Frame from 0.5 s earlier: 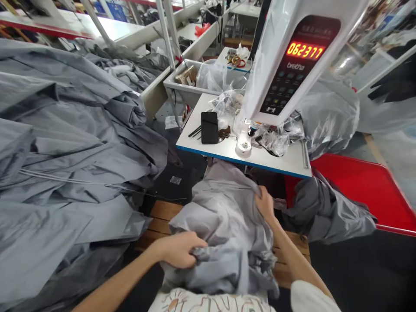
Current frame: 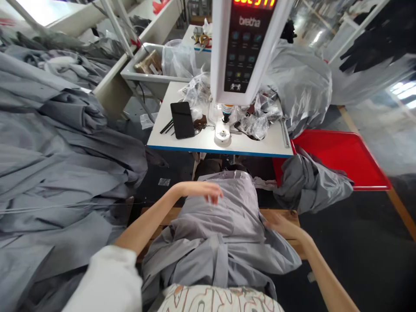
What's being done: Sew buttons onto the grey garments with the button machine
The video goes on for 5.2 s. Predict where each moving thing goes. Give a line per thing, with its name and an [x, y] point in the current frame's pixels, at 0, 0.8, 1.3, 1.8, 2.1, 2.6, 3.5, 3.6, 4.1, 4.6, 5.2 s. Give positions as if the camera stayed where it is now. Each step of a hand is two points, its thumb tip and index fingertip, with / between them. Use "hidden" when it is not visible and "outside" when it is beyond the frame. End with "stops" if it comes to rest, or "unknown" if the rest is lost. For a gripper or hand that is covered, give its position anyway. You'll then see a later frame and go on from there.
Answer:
grey garment: [221, 238] [234, 226] [222, 216] [238, 200] [237, 196] [223, 186] [223, 185] [224, 184] [228, 188] [227, 190] [226, 192]
left hand: [217, 195]/[219, 195] [249, 211]/[242, 215] [219, 167]/[220, 174] [225, 154]/[220, 162] [235, 148]/[227, 149] [219, 131]/[213, 139] [218, 131]/[222, 128] [218, 131]/[223, 130] [225, 134]/[223, 131] stops
right hand: [264, 222]/[263, 213] [276, 104]/[271, 101] [226, 169]/[224, 175] [240, 150]/[237, 157] [239, 140]/[236, 148] [229, 129]/[228, 136] [230, 129]/[228, 131] [237, 128]/[235, 128] [259, 131]/[256, 132] [260, 131]/[257, 130] [259, 135]/[256, 136]

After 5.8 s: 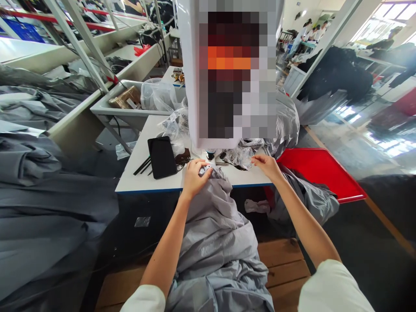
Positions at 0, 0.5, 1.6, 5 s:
grey garment: [217, 242] [215, 243] [211, 246] [225, 210]
right hand: [252, 160]/[251, 160] [219, 168]/[218, 170] [210, 166]/[208, 165] unknown

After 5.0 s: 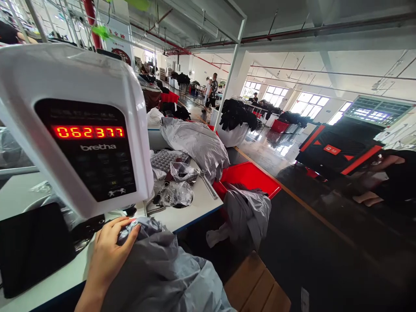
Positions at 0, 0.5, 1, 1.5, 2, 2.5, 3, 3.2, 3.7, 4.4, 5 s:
grey garment: [166, 273] [166, 273] [162, 276] [156, 289] [160, 309] [159, 292] [159, 293] [161, 290] outside outside outside

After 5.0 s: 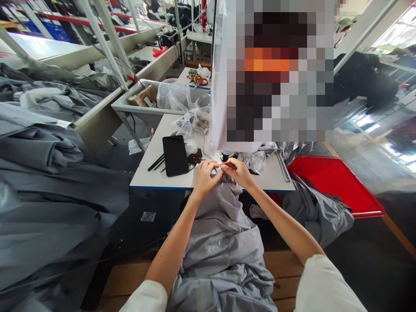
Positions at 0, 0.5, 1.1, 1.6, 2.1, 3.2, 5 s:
grey garment: [222, 243] [223, 244] [223, 252] [224, 219] [219, 260] [222, 244] hidden
left hand: [221, 171]/[221, 167] [221, 172]/[221, 168] [222, 173]/[221, 168] [222, 172]/[221, 168] [222, 173]/[220, 168] [212, 171]/[210, 168] unknown
right hand: [223, 166]/[222, 167] [221, 169]/[221, 167] [228, 167]/[228, 169] [228, 168]/[228, 169] [228, 168]/[228, 168] [230, 170]/[230, 173] [263, 148]/[261, 149]

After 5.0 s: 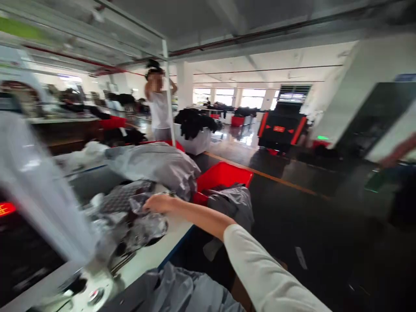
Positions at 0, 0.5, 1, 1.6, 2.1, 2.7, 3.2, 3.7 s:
small metal button: hidden hidden hidden [116, 258] [90, 292] [93, 305] hidden hidden

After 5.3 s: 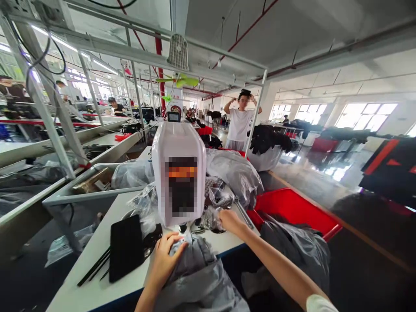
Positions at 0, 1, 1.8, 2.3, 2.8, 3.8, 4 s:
grey garment: [198, 282] [199, 293] [201, 294] [199, 295] outside outside outside

